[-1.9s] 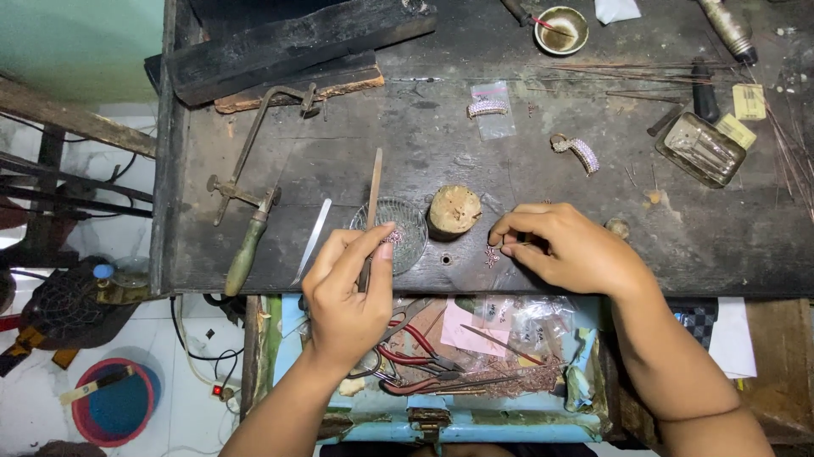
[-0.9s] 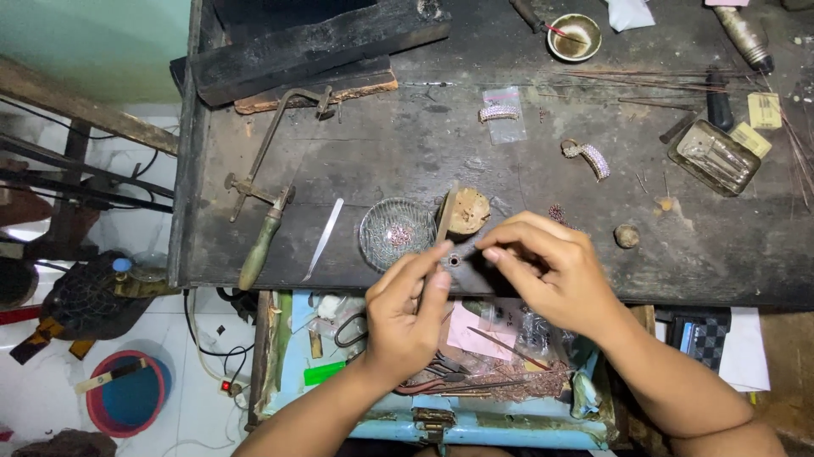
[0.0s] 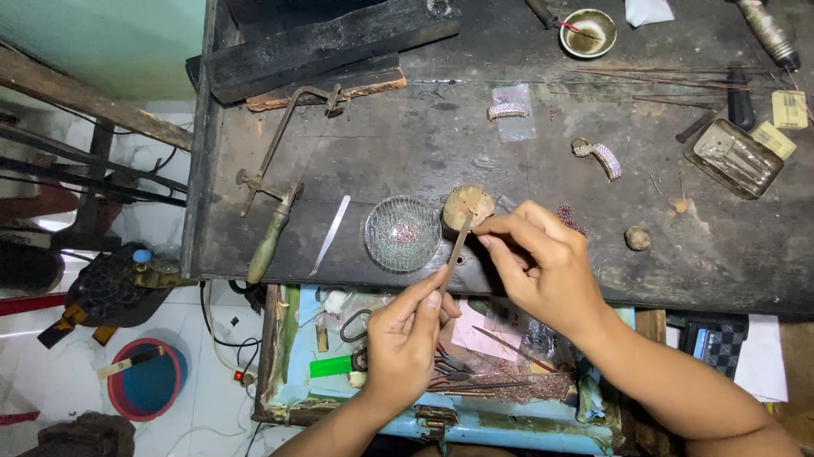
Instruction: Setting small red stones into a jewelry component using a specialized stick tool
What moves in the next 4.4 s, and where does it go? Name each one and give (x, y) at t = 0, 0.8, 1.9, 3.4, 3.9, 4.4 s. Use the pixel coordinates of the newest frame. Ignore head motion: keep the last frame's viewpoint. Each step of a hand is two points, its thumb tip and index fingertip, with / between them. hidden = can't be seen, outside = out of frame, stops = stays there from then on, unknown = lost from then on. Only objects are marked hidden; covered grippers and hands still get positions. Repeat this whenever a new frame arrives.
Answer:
flat metal hand file: (452, 263) (459, 245) (463, 237) (393, 215) (417, 254) (447, 270)
left hand: (436, 301)/(445, 269) (445, 279)/(454, 247) (446, 275)/(459, 245) (400, 243)/(414, 228) (404, 282)/(403, 237) (428, 301)/(443, 270)
right hand: (484, 237)/(478, 230) (485, 236)/(487, 232) (488, 236)/(487, 233) (516, 245)/(508, 238) (515, 243)/(506, 237) (488, 236)/(481, 228)

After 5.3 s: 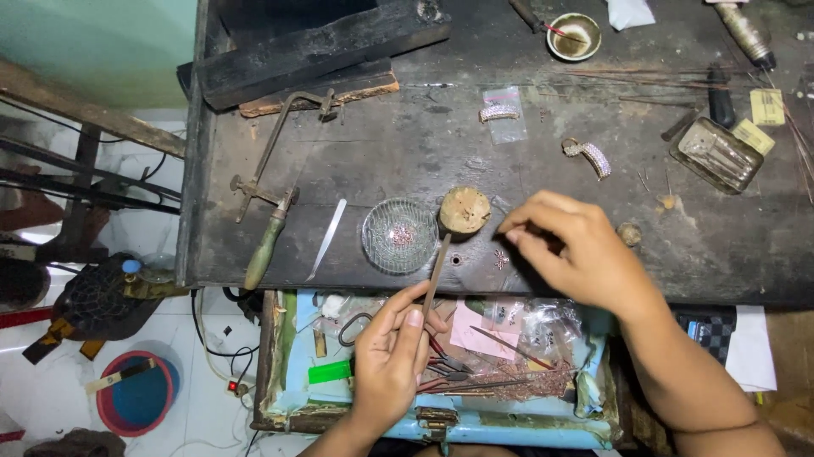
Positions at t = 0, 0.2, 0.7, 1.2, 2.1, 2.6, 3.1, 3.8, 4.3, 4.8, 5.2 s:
flat metal hand file: (432, 286) (441, 279) (450, 266) (448, 268) (457, 246) (458, 239) (457, 238) (442, 253) (456, 233) (408, 233) (370, 216)
left hand: (416, 316)/(427, 283) (423, 307)/(437, 276) (433, 305)/(443, 272) (436, 307)/(444, 272) (447, 279)/(456, 245) (445, 268)/(458, 239) (443, 263)/(459, 233) (429, 290)/(436, 256) (441, 265)/(462, 239) (414, 264)/(426, 264) (380, 238)/(390, 222)
right hand: (513, 233)/(502, 229) (489, 241)/(481, 232) (482, 236)/(480, 230) (481, 238)/(477, 230) (484, 234)/(475, 230) (483, 234)/(487, 235) (485, 231)/(492, 236) (479, 237)/(498, 238) (488, 231)/(495, 231) (512, 240)/(506, 230) (552, 220)/(539, 215)

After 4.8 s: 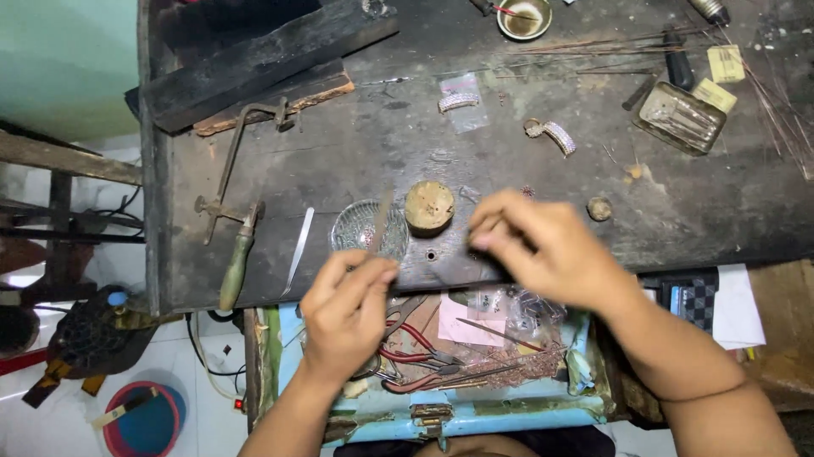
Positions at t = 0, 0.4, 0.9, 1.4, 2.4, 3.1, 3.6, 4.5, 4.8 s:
flat metal hand file: (376, 241) (334, 229) (335, 228) (406, 248) (398, 256) (402, 270) (420, 267) (422, 249) (426, 245)
tiny metal jewelry piece: hidden hidden hidden (449, 269) (430, 281) (438, 231) stops
left hand: (386, 272)/(397, 270) (348, 250)/(356, 232) (351, 253)/(359, 237) (428, 284)/(427, 275) (417, 281)/(423, 278) (391, 301)/(392, 257) (405, 305)/(414, 270) (413, 284)/(418, 249) (419, 275)/(425, 241)
right hand: (481, 235)/(474, 226) (522, 210)/(509, 205) (508, 231)/(503, 229) (462, 267)/(451, 268) (445, 282)/(438, 280) (450, 236)/(444, 228) (449, 234)/(440, 227) (451, 234)/(448, 229) (454, 236)/(451, 232)

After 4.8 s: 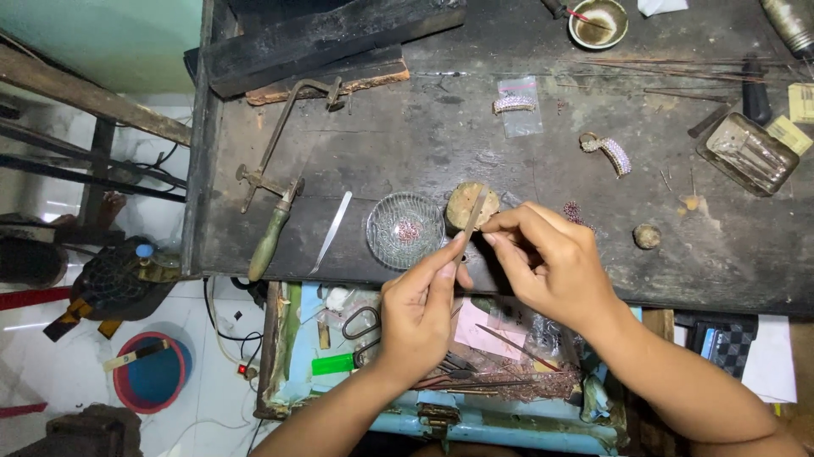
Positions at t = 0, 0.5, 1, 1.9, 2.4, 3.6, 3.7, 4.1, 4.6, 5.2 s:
flat metal hand file: (463, 241) (464, 242) (462, 243) (465, 240) (460, 225) (445, 243) (440, 256) (447, 262) (451, 256) (446, 240)
tiny metal jewelry piece: (480, 230) (483, 232) (482, 230) (481, 229) (481, 228) (480, 230) (479, 231) (476, 232) (472, 232) (465, 277)
left hand: (451, 270)/(463, 238) (451, 270)/(463, 237) (448, 271)/(460, 238) (454, 281)/(463, 248) (450, 265)/(459, 231) (427, 275)/(440, 237) (421, 289)/(435, 255) (426, 296)/(442, 263) (437, 286)/(448, 252) (454, 277)/(459, 272)
right hand: (494, 236)/(491, 233) (493, 238)/(500, 236) (506, 236)/(509, 241) (500, 236)/(506, 238) (503, 236)/(506, 239) (488, 233)/(504, 231) (488, 239)/(504, 233) (483, 239)/(506, 239) (482, 237)/(506, 243) (473, 282)/(491, 277)

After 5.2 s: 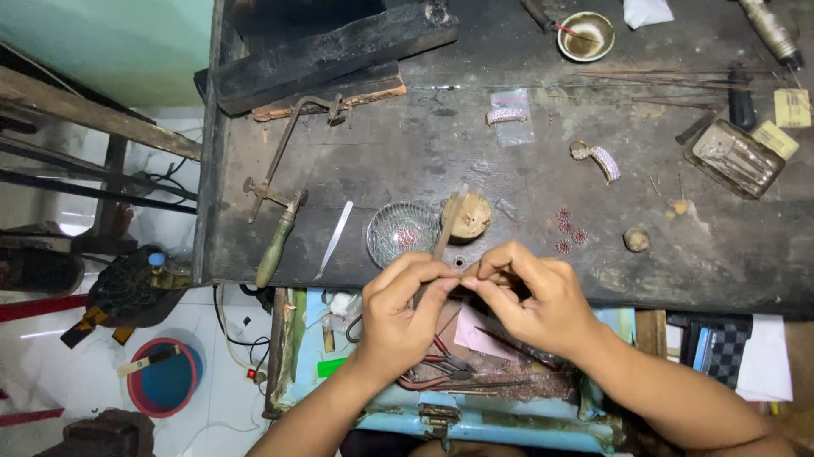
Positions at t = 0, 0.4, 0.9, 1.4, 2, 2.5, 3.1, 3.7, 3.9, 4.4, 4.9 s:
flat metal hand file: (441, 244) (373, 228) (366, 237) (390, 246) (420, 266) (446, 269) (449, 268) (455, 251) (451, 266) stops
tiny metal jewelry piece: (460, 278) (511, 264) hidden hidden hidden hidden hidden hidden hidden hidden hidden
left hand: (450, 278)/(454, 274) (388, 252)/(397, 238) (379, 259)/(385, 243) (400, 270)/(410, 256) (410, 304)/(410, 263) (429, 304)/(442, 272) (434, 306)/(443, 274) (445, 280)/(454, 250) (441, 295)/(448, 263) (438, 300)/(447, 268) (442, 295)/(449, 263)
right hand: (469, 283)/(486, 278) (520, 267)/(514, 264) (526, 270)/(517, 264) (527, 273)/(519, 266) (523, 275)/(514, 267) (481, 246)/(475, 236) stops

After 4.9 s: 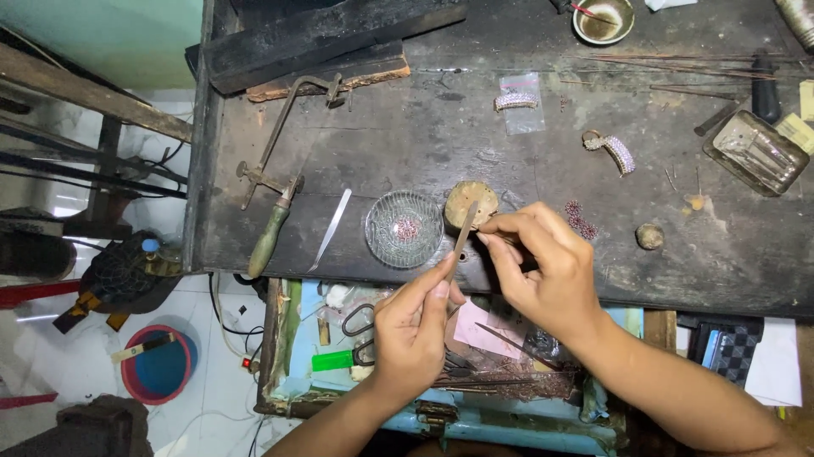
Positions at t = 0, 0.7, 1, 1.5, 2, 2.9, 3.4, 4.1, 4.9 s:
flat metal hand file: (457, 254) (462, 245) (451, 253) (465, 237) (446, 225) (377, 225) (393, 236) (437, 252) (432, 259)
left hand: (444, 289)/(452, 256) (450, 276)/(460, 244) (442, 293)/(442, 257) (452, 277)/(459, 244) (456, 254)/(469, 236) (392, 251)/(402, 239) (413, 262)/(423, 250) (457, 291)/(457, 285) (416, 288)/(419, 243)
right hand: (490, 234)/(486, 228) (490, 234)/(488, 230) (487, 234)/(498, 235) (489, 233)/(507, 237) (491, 239)/(499, 236) (528, 256)/(524, 258) (525, 249)/(518, 250) (479, 285)/(468, 287) (484, 243)/(481, 235)

